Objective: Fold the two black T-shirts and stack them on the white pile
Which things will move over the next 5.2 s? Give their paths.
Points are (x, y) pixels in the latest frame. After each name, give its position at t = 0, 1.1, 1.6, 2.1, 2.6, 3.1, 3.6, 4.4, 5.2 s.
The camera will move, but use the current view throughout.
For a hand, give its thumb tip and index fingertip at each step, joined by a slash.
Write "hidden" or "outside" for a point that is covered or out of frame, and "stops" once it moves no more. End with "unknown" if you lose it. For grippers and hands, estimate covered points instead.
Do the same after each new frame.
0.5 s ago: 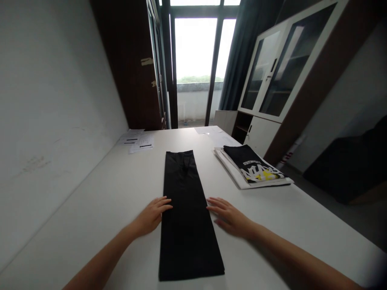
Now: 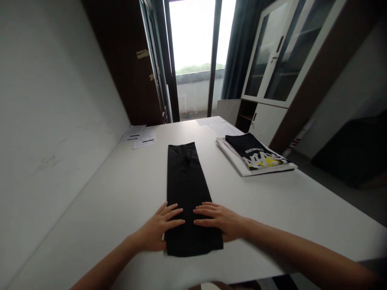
plain black garment: (189, 196) (190, 204) (188, 192) (183, 181) (183, 180) (184, 180) (185, 178) (177, 175) (179, 173)
left hand: (171, 240)/(187, 222) (170, 180)/(176, 184) (173, 174)/(176, 174) (166, 162)/(169, 163) (168, 162)/(169, 163) (170, 171)/(168, 162) (192, 197)/(195, 185) (179, 189)/(176, 178) (182, 192)/(176, 176)
right hand: (213, 238)/(195, 224) (203, 176)/(198, 181) (191, 161)/(190, 165) unknown

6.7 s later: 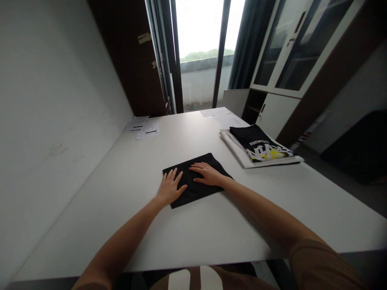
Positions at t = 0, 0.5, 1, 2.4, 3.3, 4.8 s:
plain black garment: (195, 179) (195, 180) (196, 179) (198, 177) (195, 186) (183, 182)
left hand: (186, 187)/(182, 173) (186, 187)/(184, 173) (187, 188)/(184, 172) (193, 200)/(198, 185) (196, 204)/(203, 190) (182, 184)/(182, 172)
right hand: (194, 182)/(188, 170) (195, 181)/(189, 168) (195, 181)/(189, 167) (198, 169)/(197, 160) (197, 175)/(193, 166) (195, 174)/(191, 165)

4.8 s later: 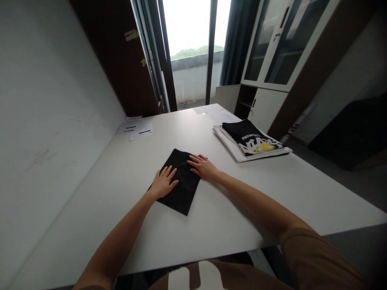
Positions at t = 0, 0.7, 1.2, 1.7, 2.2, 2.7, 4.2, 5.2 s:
left hand: (178, 181)/(177, 170) (175, 184)/(173, 170) (183, 187)/(185, 175) (165, 174)/(164, 166) (163, 173)/(162, 165) (165, 174)/(165, 166) (189, 195)/(192, 182) (187, 191)/(187, 177)
right hand: (190, 171)/(186, 162) (185, 180)/(178, 174) (189, 174)/(183, 167) (183, 193)/(174, 185) (183, 194)/(174, 190) (185, 187)/(178, 182) (193, 167)/(189, 161) (193, 167)/(189, 161)

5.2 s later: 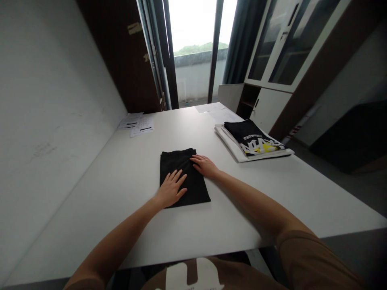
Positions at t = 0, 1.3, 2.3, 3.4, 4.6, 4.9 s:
plain black garment: (183, 176) (180, 175) (180, 176) (192, 199) stops
left hand: (187, 189)/(188, 176) (173, 176)/(169, 165) (173, 177)/(167, 167) (175, 178)/(174, 166) (168, 172)/(165, 169) (168, 173)/(165, 161)
right hand: (193, 165)/(190, 159) (190, 169)/(188, 159) (195, 163)/(194, 159) (186, 171)/(186, 168) (197, 164)/(202, 162) (196, 164)/(198, 155)

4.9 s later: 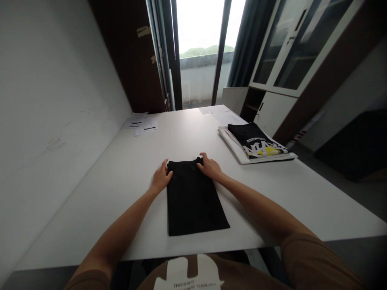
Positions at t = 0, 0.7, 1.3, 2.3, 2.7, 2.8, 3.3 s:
plain black garment: (193, 197) (191, 204) (198, 197) (258, 135) (271, 133) (259, 137) (256, 142)
left hand: (171, 172)/(169, 160) (172, 169)/(176, 168) (175, 167)/(180, 167) (178, 172)/(181, 172) stops
right hand: (199, 164)/(201, 155) (199, 177)/(196, 179) (184, 173)/(186, 177) (266, 121)/(266, 125) (260, 122)/(264, 123) (254, 126)/(256, 128) (265, 136)/(262, 132)

